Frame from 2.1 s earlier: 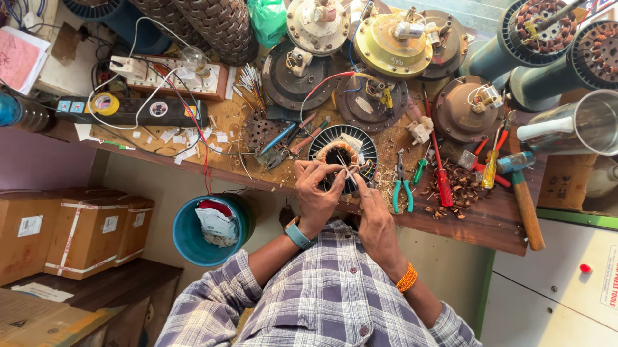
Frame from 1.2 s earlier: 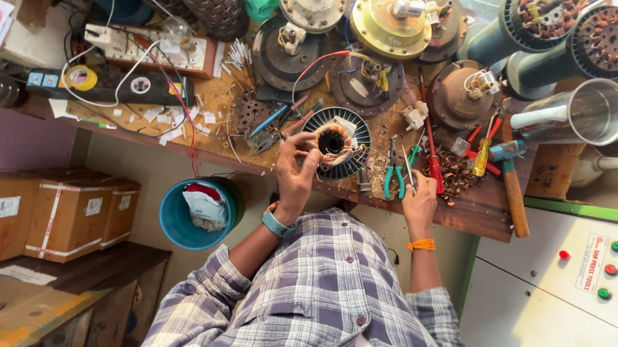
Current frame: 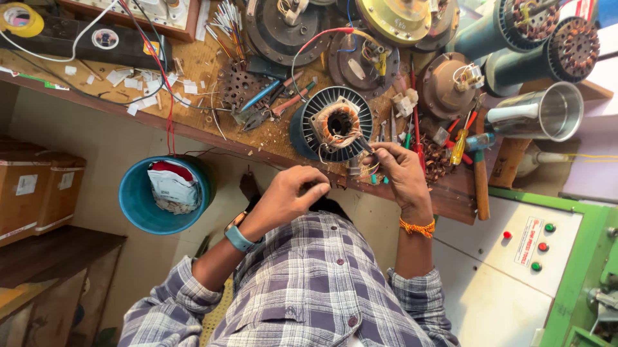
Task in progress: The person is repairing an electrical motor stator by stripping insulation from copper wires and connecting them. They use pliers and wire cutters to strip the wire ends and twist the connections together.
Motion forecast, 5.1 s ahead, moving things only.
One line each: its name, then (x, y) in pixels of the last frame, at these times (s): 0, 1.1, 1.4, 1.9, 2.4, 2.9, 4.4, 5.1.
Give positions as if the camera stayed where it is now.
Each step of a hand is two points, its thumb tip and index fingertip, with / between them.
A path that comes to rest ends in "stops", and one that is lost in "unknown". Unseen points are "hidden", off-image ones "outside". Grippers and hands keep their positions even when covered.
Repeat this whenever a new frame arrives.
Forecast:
copper-wound stator in finned housing: (336, 123) (333, 116) (329, 120) (331, 124) (331, 127) (335, 128) (349, 127) (346, 133)
left hand: (325, 187)/(325, 184) (375, 172)/(371, 168) (368, 167)/(358, 164) (368, 160)/(363, 154) (368, 162)/(363, 157) (371, 163)/(363, 161) (365, 166)/(365, 155) (366, 164)/(366, 159)
right hand: (379, 151)/(370, 148) (381, 147)/(376, 136) (377, 150)/(371, 134) (378, 162)/(377, 137) (377, 162)/(373, 139) (369, 161)/(364, 151) (384, 165)/(374, 161) (377, 175)/(377, 168)

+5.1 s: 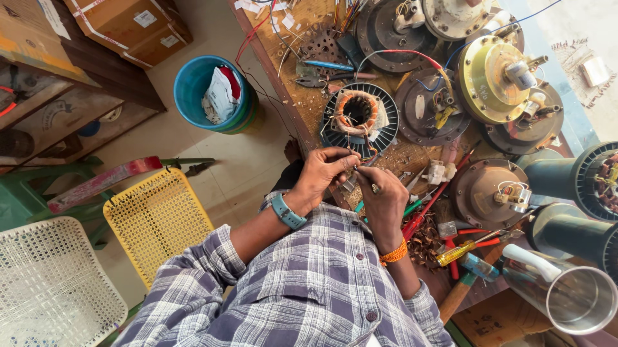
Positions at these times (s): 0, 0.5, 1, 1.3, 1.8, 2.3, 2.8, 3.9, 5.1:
steel scissors: (413, 183) (413, 183) (413, 183) (413, 183) (414, 185) (413, 190) (427, 214) (368, 206) (515, 246)
copper-wound stator in finned housing: (358, 116) (364, 117) (362, 116) (360, 118) (377, 119) stops
left hand: (354, 158)/(357, 157) (352, 158)/(355, 157) (350, 159)/(354, 158) (350, 161)/(357, 162) (343, 157)/(348, 156) (351, 169)/(356, 163) (355, 174)/(370, 152) (365, 187)/(375, 190) (336, 167)/(334, 163)
right hand: (356, 173)/(360, 167) (355, 173)/(358, 168) (360, 170)/(353, 176) (364, 171)/(353, 179) (395, 192)/(395, 195) (399, 203)/(423, 192) (429, 213)/(413, 213) (369, 240)/(370, 208) (490, 228)/(504, 222)

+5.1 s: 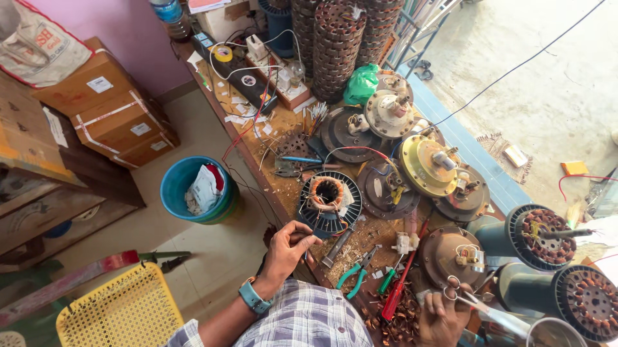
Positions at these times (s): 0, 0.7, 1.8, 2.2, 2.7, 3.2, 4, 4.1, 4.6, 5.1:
steel scissors: (473, 303) (363, 254) (403, 266) (406, 270) (373, 265) (371, 266) (340, 239) (340, 239) (341, 250) (339, 252)
left hand: (313, 238)/(311, 234) (332, 230)/(332, 226) (334, 230)/(342, 221) (334, 239)/(340, 235) (322, 231)/(336, 233) (329, 233)/(335, 231) (332, 232)/(332, 230) (332, 232)/(331, 229) (333, 244)/(333, 243) (331, 241)/(333, 242)
right hand: (453, 289)/(464, 283) (347, 283)/(360, 255) (375, 282)/(387, 260) (376, 286)/(388, 264) (355, 293)/(367, 265) (354, 294)/(369, 267) (340, 278)/(353, 238) (339, 279)/(353, 238) (338, 292)/(352, 253) (338, 298)/(353, 261)

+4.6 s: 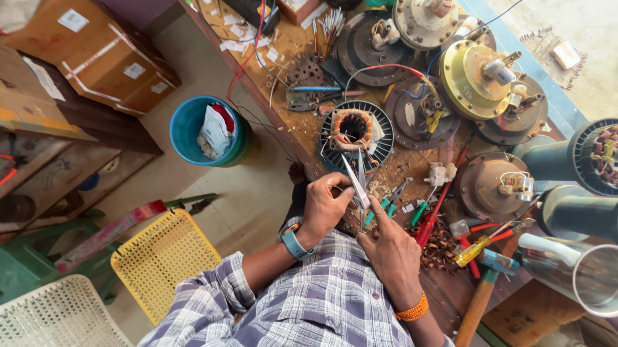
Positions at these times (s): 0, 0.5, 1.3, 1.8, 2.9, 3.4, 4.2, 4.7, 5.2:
steel scissors: (361, 193) (331, 199) (318, 206) (313, 208) (331, 198) (346, 196) (375, 212) (417, 223) (481, 212)
short piece of sleeved wire: hidden hidden hidden hidden hidden hidden hidden (377, 196) (398, 194)
left hand: (352, 187)/(352, 186) (350, 184)/(352, 185) (350, 187)/(352, 179) (350, 187)/(350, 181) (349, 188)/(351, 183) (350, 191)/(352, 185) (359, 209)/(364, 203) (374, 196)/(377, 194) (395, 198)/(399, 197)
right hand: (362, 235)/(373, 194) (362, 240)/(376, 202) (359, 244)/(372, 206) (362, 245)/(375, 210) (351, 242)/(371, 215) (345, 242)/(367, 218) (369, 252)/(392, 221) (398, 253)/(417, 245) (411, 216)/(403, 209)

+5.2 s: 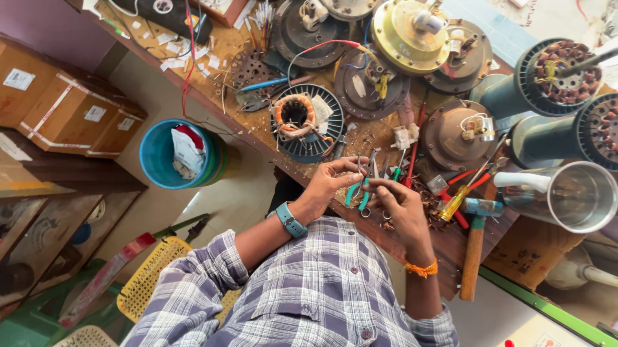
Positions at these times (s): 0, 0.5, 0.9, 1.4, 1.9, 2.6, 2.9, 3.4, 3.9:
short piece of sleeved wire: (362, 172) (369, 164) (372, 171) (375, 179) (364, 186) (365, 200) (358, 197) (320, 169) hidden
left hand: (357, 177)/(361, 175) (361, 171)/(371, 165) (354, 155)/(352, 154) (370, 181)/(375, 168) (358, 173)/(363, 174) (363, 196)/(368, 194) (351, 180)/(360, 190) (302, 152)/(315, 159) (269, 176)/(273, 164)
right hand: (381, 190)/(373, 184) (372, 174)/(375, 161) (365, 190)/(359, 188) (380, 191)/(377, 189) (370, 194)/(370, 195) (369, 205)/(365, 206) (366, 208)/(365, 206) (383, 204)/(375, 210) (362, 189)/(356, 195)

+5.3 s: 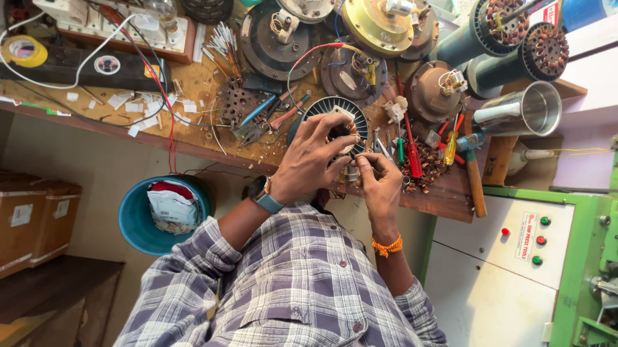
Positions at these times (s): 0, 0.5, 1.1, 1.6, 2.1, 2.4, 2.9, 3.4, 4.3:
steel scissors: (383, 149) (383, 149) (383, 149) (401, 160) (403, 152) (415, 152) (421, 182) (443, 165) (334, 166)
copper-wound stator in finned housing: (336, 125) (334, 125) (334, 125) (348, 134) (345, 130) (345, 130) (318, 138) (320, 141) (321, 143)
left hand: (349, 160)/(356, 138) (349, 158)/(351, 152) (356, 156)/(355, 152) (369, 157)/(371, 152) (393, 156)/(400, 151) (361, 185)/(360, 181) (329, 170)/(312, 160) (321, 170)/(316, 168) (322, 181)/(321, 175)
right hand: (361, 158)/(356, 157) (362, 158)/(357, 158) (427, 154)/(419, 151) (429, 167)/(425, 167) (415, 168)/(428, 148) (425, 163)/(432, 146) (436, 189)/(434, 180) (447, 157)/(441, 173) (340, 177)/(331, 170)

